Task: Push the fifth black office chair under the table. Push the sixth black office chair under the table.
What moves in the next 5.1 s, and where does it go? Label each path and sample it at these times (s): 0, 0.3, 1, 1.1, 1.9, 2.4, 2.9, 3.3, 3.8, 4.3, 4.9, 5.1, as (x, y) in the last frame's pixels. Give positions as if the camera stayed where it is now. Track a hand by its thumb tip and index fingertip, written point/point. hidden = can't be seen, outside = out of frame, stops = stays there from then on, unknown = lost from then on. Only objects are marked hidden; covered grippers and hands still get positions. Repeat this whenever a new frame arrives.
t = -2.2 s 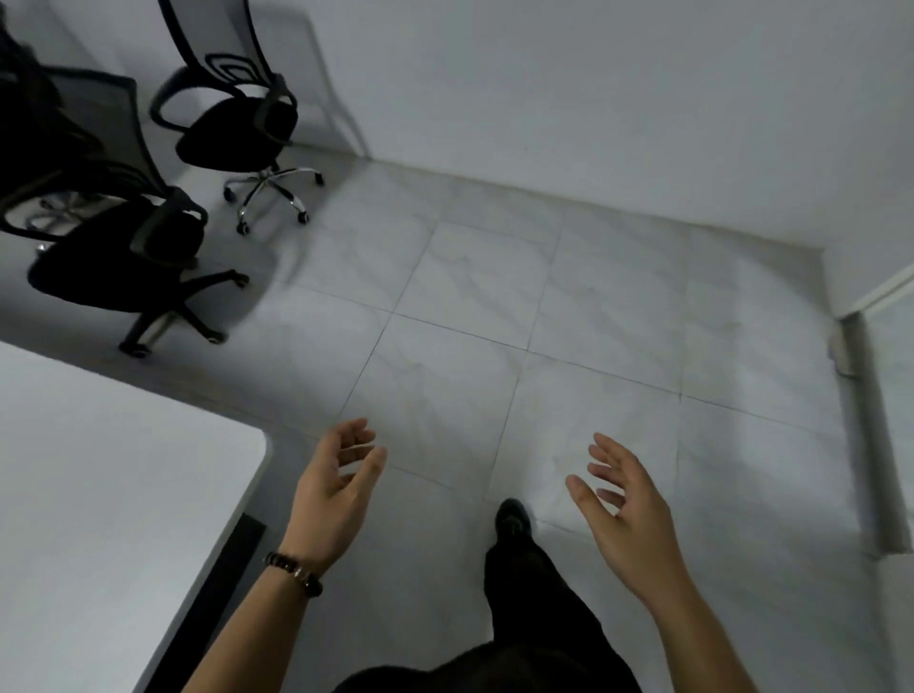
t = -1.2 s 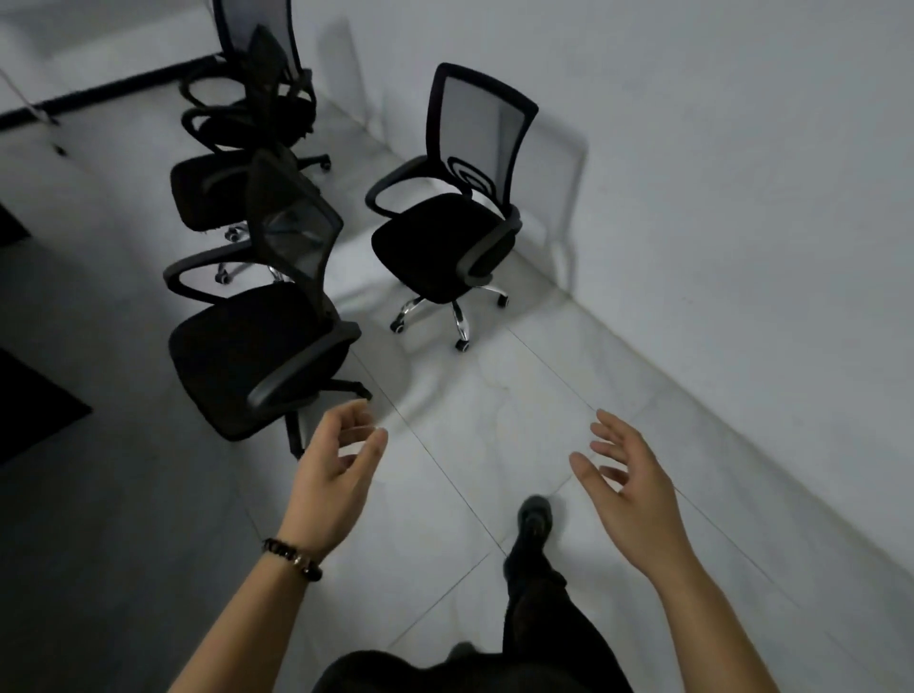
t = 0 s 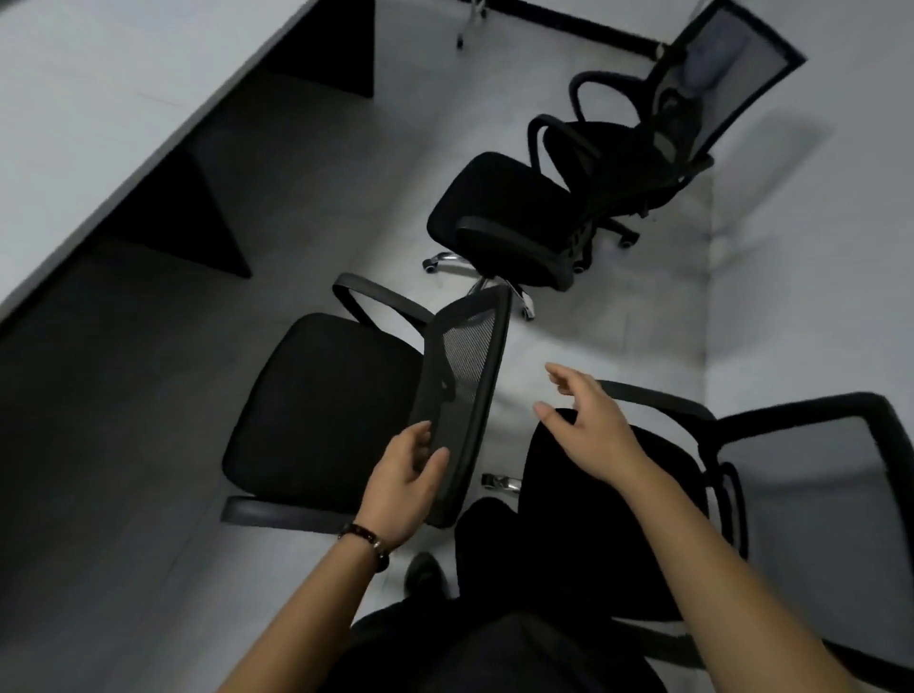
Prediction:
black mesh office chair with black base: (371, 414) (377, 420) (359, 403) (344, 401) (208, 417) (92, 455) (7, 550) outside outside outside (27, 620) (27, 620)
left hand: (442, 449)/(428, 417) (453, 415)/(437, 417) (439, 403)/(416, 411) (436, 401)/(403, 408) (229, 449)/(215, 466) (8, 567)/(2, 585) outside outside outside outside outside/(35, 680) (225, 673)/(206, 629)
right hand: (536, 402)/(545, 362) (474, 360)/(469, 345) (443, 353)/(444, 343) (424, 345)/(422, 334) (233, 390)/(247, 361) (32, 495)/(94, 449) outside outside outside outside (247, 575)/(257, 521) (459, 611)/(479, 550)

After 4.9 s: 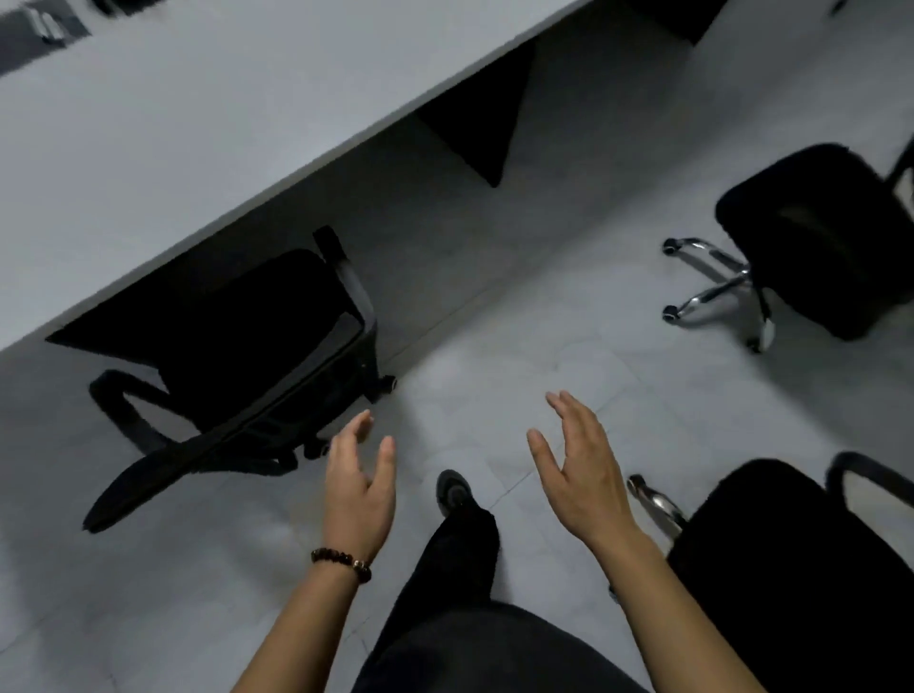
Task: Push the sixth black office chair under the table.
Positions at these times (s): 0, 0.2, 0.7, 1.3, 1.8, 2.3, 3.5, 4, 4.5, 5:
black mesh office chair with chrome base: (793, 579) (793, 579) (793, 579) (793, 579) (866, 641) (775, 584) (660, 344) (627, 281) (542, 226) (483, 192)
left hand: (387, 440)/(370, 412) (544, 499)/(533, 455) outside outside outside outside (865, 388)/(788, 387) (777, 254)/(717, 272) (606, 165)/(570, 182) (537, 104)/(500, 139)
right hand: (535, 432)/(547, 394) (755, 593)/(784, 551) outside outside outside outside outside/(880, 333) (834, 234)/(809, 233) (668, 142)/(663, 151) (580, 74)/(578, 87)

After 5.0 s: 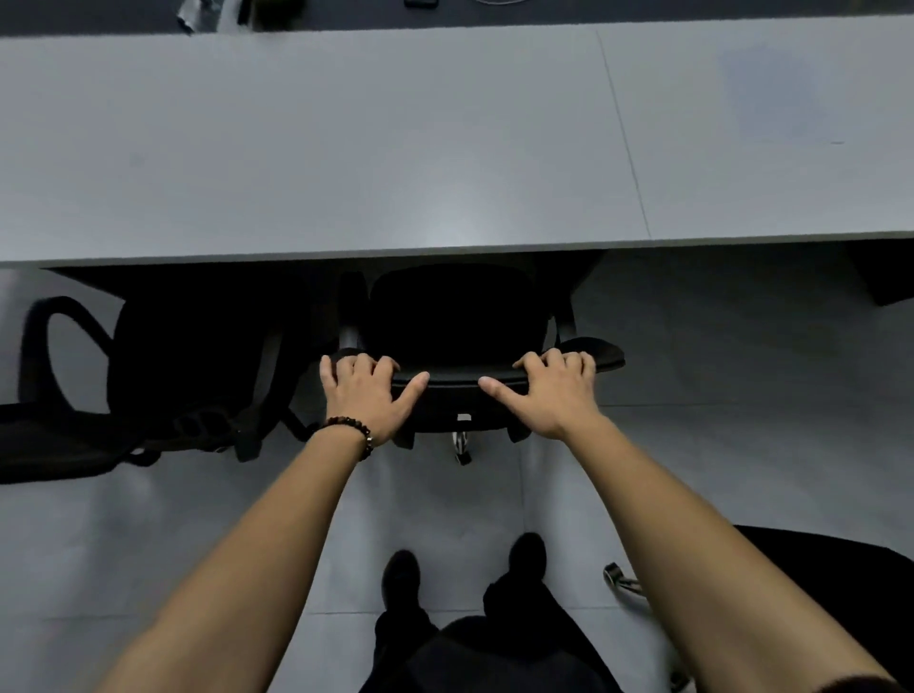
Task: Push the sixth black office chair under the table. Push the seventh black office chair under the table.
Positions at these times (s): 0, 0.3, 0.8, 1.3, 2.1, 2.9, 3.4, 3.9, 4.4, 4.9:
black mesh office chair with chrome base: (464, 350) (464, 352) (467, 361) (468, 375) stops
black mesh office chair with chrome base: (835, 586) (835, 586) (835, 586) (835, 586) (835, 586) (835, 586) (772, 651) (739, 573) (751, 493) (734, 367)
left hand: (422, 375)/(392, 370) (424, 379)/(394, 381) (416, 398)/(399, 388) (315, 593)/(310, 546) outside outside outside outside outside outside
right hand: (486, 377)/(521, 367) (510, 381)/(522, 365) (513, 401)/(528, 383) (588, 683)/(625, 632) outside outside outside outside outside outside

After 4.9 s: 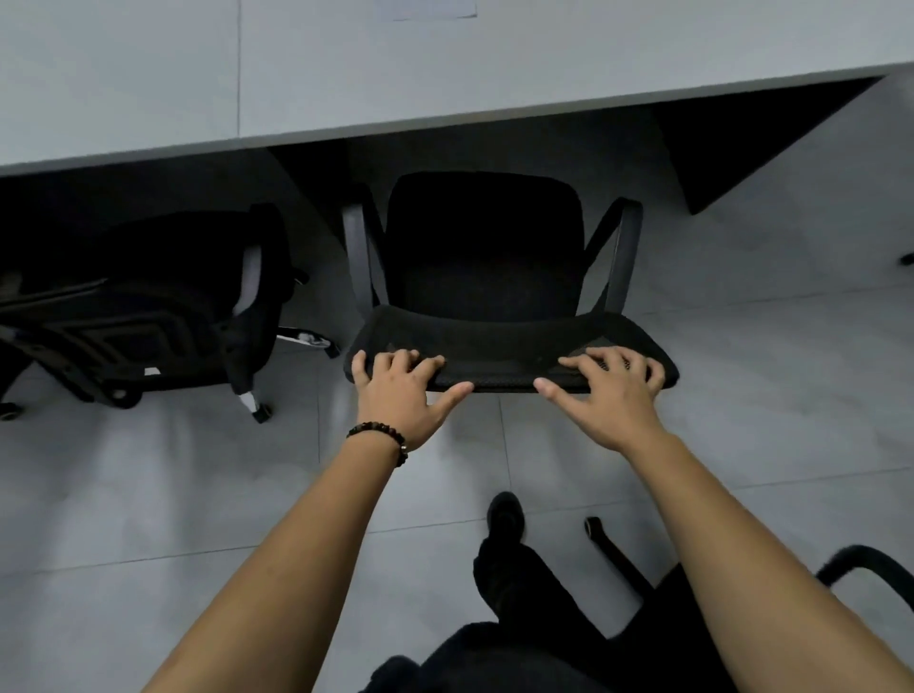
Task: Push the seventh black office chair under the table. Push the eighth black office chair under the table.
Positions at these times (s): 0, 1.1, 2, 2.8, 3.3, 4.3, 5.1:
black mesh office chair with chrome base: (490, 286) (450, 281) stops
black mesh office chair with black base: (800, 643) (800, 643) (800, 643) (800, 643) (800, 643) outside outside
left hand: (466, 381)/(440, 357) (402, 339)/(377, 324) (281, 383)/(272, 344) outside outside outside outside
right hand: (546, 380)/(564, 364) (496, 334)/(525, 318) (542, 381)/(572, 351) outside outside outside outside

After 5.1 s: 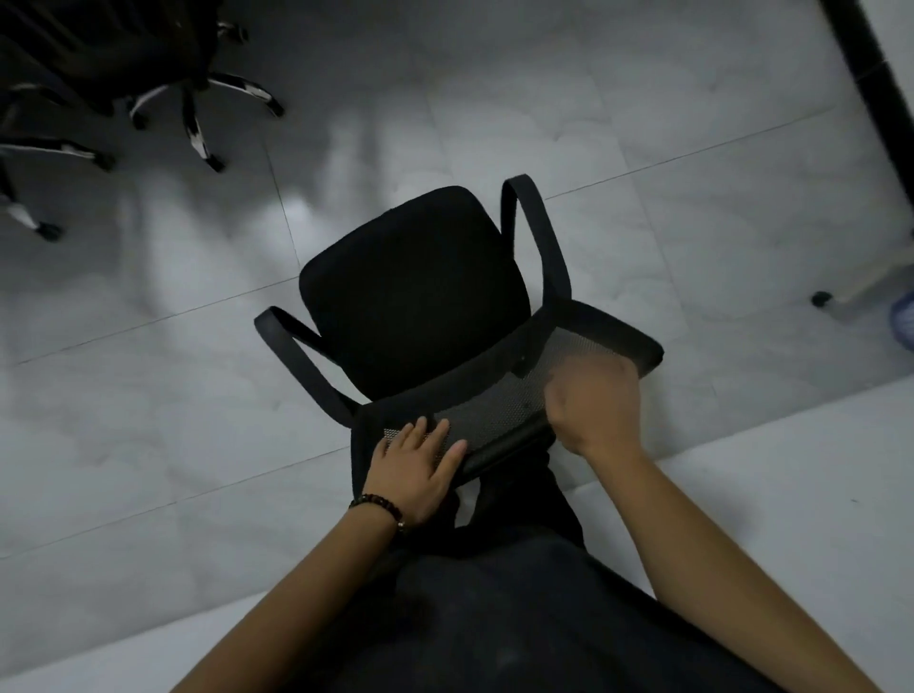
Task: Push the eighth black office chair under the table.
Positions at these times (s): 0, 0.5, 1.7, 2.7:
black mesh office chair with black base: (443, 329) (395, 339) outside outside
left hand: (459, 444)/(444, 416) (359, 446)/(362, 435) outside outside
right hand: (560, 378)/(560, 384) (476, 439)/(510, 408) outside outside

